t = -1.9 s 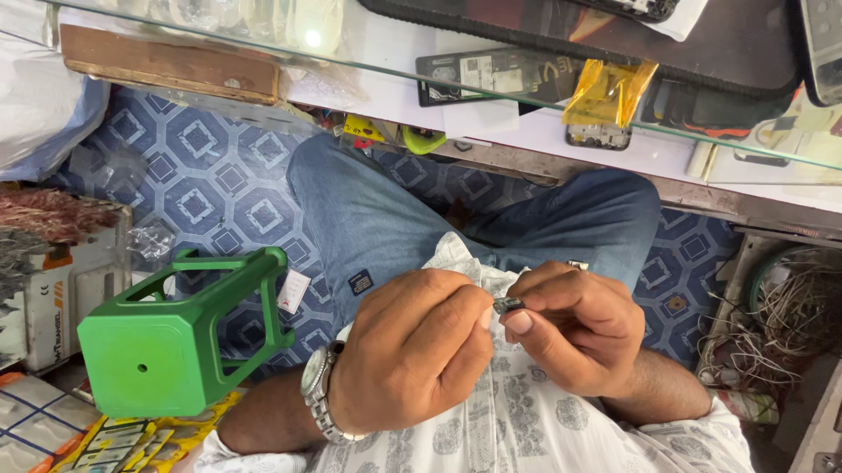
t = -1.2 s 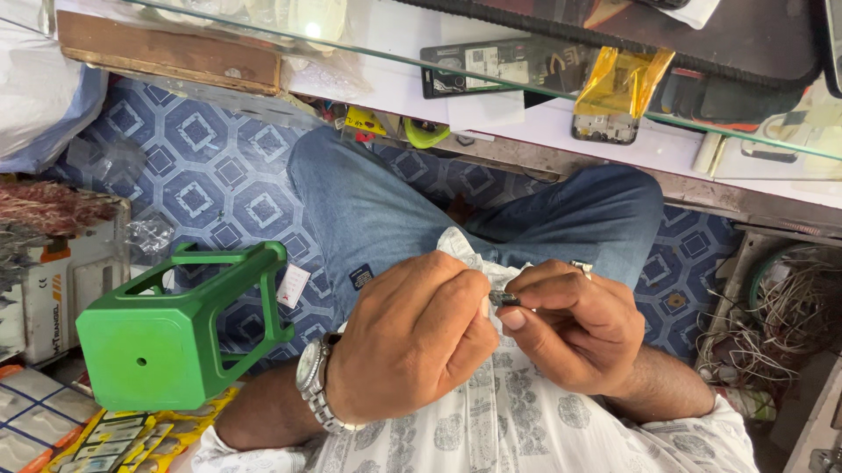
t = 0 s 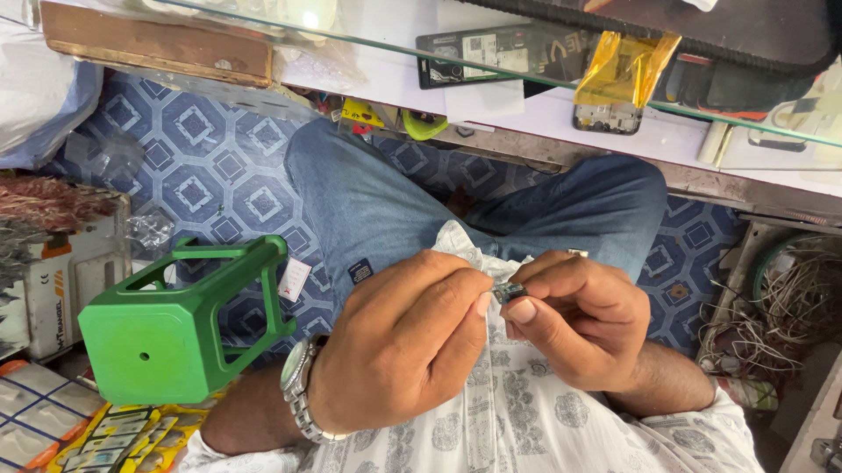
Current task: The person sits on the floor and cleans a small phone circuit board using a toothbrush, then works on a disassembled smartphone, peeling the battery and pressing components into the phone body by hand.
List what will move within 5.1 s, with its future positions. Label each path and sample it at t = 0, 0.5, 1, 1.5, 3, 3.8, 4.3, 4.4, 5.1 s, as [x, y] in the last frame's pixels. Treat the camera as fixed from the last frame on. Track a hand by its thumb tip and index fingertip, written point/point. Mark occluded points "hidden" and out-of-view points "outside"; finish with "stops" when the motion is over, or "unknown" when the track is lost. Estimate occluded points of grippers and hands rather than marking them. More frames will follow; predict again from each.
small blue-green circuit board: [507, 292] [506, 289] [500, 288] [504, 276] [519, 334] [503, 368] [497, 372] [498, 371] [492, 318]
left hand: [482, 300]/[483, 279] [484, 304]/[482, 284] [479, 303]/[476, 282] [498, 278]/[474, 270] [510, 365]/[488, 320] [510, 396]/[467, 371] [509, 395]/[463, 378] [509, 397]/[465, 376] [467, 333]/[457, 323]
right hand: [523, 304]/[526, 301] [513, 300]/[525, 295] [510, 300]/[520, 292] [515, 288]/[525, 286] [549, 334]/[542, 331] [521, 381]/[529, 341] [523, 379]/[539, 343] [521, 377]/[537, 343] [510, 318]/[530, 288]

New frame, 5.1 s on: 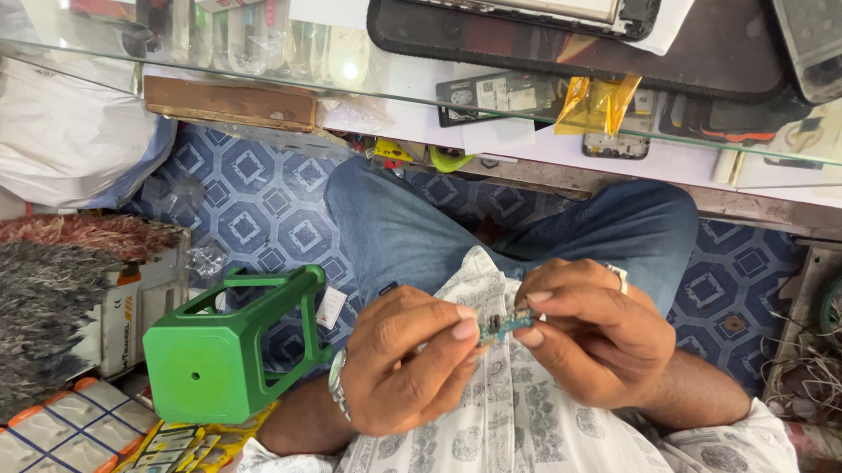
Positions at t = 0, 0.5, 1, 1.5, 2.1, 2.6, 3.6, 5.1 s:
small blue-green circuit board: [504, 325] [495, 288] [492, 272] [490, 266] [488, 265] [487, 276] [491, 291] [500, 302]
left hand: [483, 340]/[469, 323] [471, 304]/[461, 288] [469, 288]/[456, 267] [466, 282]/[452, 260] [464, 282]/[453, 261] [477, 297]/[456, 264] [487, 307]/[466, 277] [486, 324]/[472, 302]
right hand: [524, 328]/[538, 297] [521, 296]/[531, 264] [519, 280]/[528, 253] [517, 278]/[525, 247] [516, 278]/[522, 249] [529, 269]/[518, 272] [542, 285]/[521, 285] [532, 308]/[521, 282]

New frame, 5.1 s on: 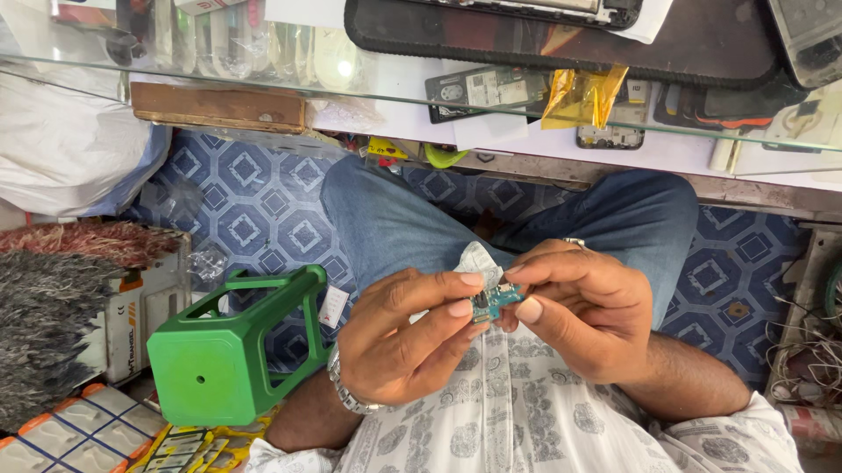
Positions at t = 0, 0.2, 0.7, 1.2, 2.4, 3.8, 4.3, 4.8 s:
left hand: [480, 323]/[463, 303] [478, 320]/[461, 302] [477, 335]/[456, 316] [479, 337]/[453, 317] [479, 332]/[452, 315] [477, 328]/[447, 299] [478, 323]/[452, 300] [484, 325]/[451, 291]
right hand: [528, 305]/[515, 280] [527, 307]/[518, 282] [525, 316]/[528, 289] [520, 316]/[523, 288] [519, 318]/[524, 290] [518, 314]/[520, 287] [520, 315]/[522, 290] [512, 316]/[513, 291]

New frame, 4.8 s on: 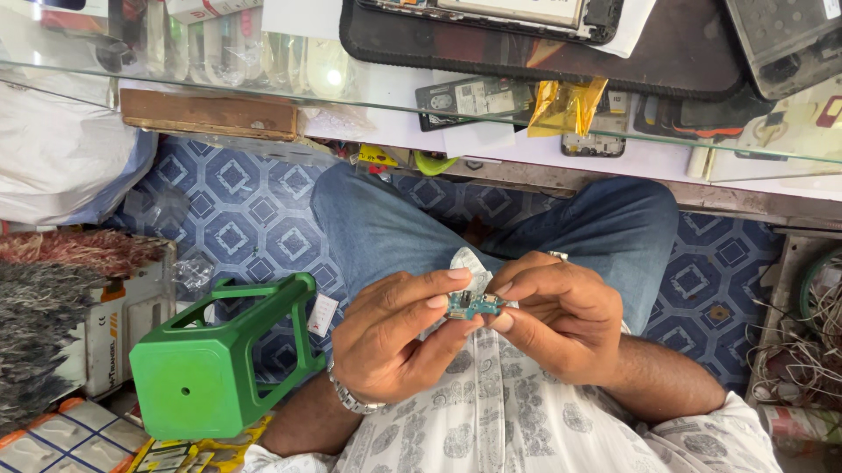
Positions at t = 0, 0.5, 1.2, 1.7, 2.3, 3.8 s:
small blue-green circuit board: [474, 305] [468, 309] [438, 306] [426, 300] [425, 292] [435, 295]
flat white stick: [699, 160] [699, 160] [699, 160] [702, 152] [684, 200] [699, 153]
left hand: [475, 327]/[443, 294] [463, 322]/[440, 285] [432, 318]/[418, 283] [419, 310]/[410, 277] [418, 302]/[410, 268] [431, 307]/[425, 274]
right hand: [503, 319]/[504, 294] [497, 332]/[496, 313] [564, 232]/[562, 223] [668, 188]/[692, 165] [656, 221]/[674, 220] [584, 170]/[709, 143]

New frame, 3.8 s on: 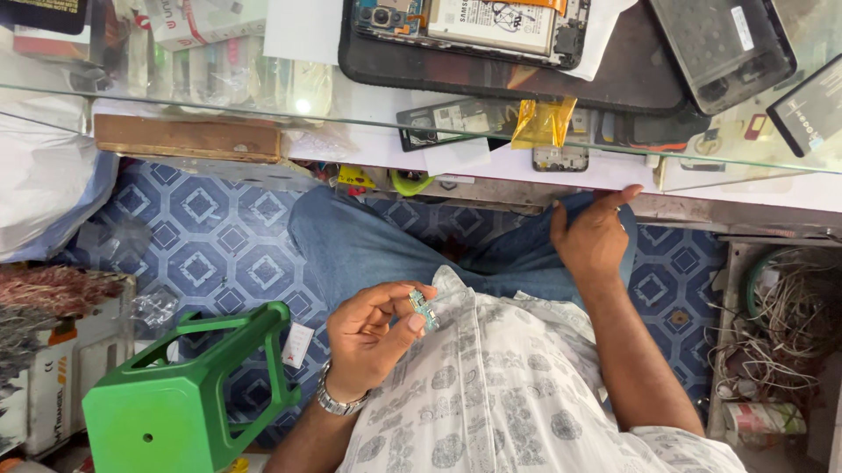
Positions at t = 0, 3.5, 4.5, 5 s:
small blue-green circuit board: [422, 310] [457, 287] [416, 288] [424, 279]
left hand: [418, 323]/[411, 289] [456, 292]/[449, 266] [409, 295]/[410, 268] [417, 281]/[419, 254]
right hand: [552, 187]/[660, 159] outside outside outside

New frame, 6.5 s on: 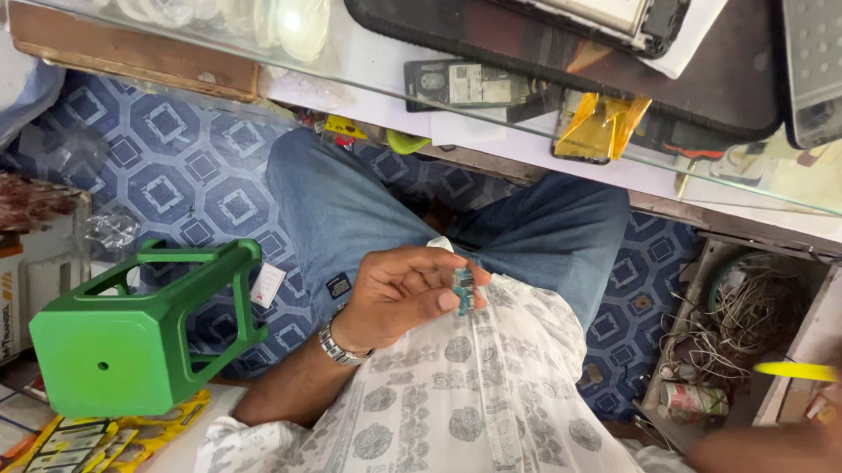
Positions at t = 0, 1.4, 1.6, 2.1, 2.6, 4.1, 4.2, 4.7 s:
small blue-green circuit board: [463, 289] [475, 330] [476, 331] [477, 293] [462, 314] [462, 300] [460, 304] [471, 317]
yellow-green toothbrush: hidden [501, 312] [504, 307] [478, 320] [484, 299] [566, 249] [567, 253] [512, 312]
left hand: [449, 301]/[465, 262] [465, 362]/[488, 295] [462, 368]/[484, 300] [456, 346]/[479, 275] [454, 340]/[473, 274] [447, 341]/[467, 267] [443, 342]/[465, 268] [451, 356]/[477, 281]

